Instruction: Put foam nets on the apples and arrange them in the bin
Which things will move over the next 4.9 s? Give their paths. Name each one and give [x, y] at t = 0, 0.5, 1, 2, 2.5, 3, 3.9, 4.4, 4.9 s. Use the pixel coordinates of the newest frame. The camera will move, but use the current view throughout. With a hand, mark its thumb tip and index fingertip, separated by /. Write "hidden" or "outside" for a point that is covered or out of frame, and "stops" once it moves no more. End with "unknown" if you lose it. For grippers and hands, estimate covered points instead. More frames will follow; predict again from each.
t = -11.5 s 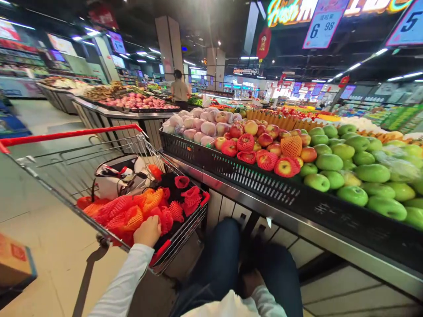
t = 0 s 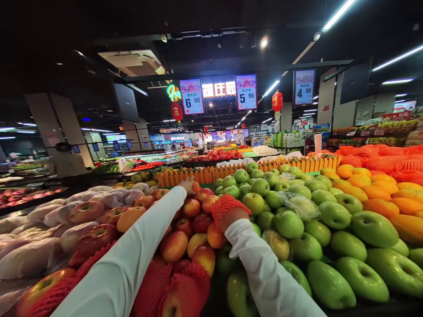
apple in red foam net: [183, 294] [183, 294] [183, 294] [190, 231] [200, 179] [207, 189] hidden hidden hidden
apple in red foam net: [98, 260] [98, 260] [98, 260] [98, 260] hidden hidden [106, 269] [147, 189] [202, 182]
right hand: [215, 211]/[214, 209] [215, 210]/[216, 210] [215, 212]/[215, 210] [211, 208]/[213, 208] [211, 213]/[209, 208] [211, 210]/[208, 209] [205, 206]/[210, 204] unknown

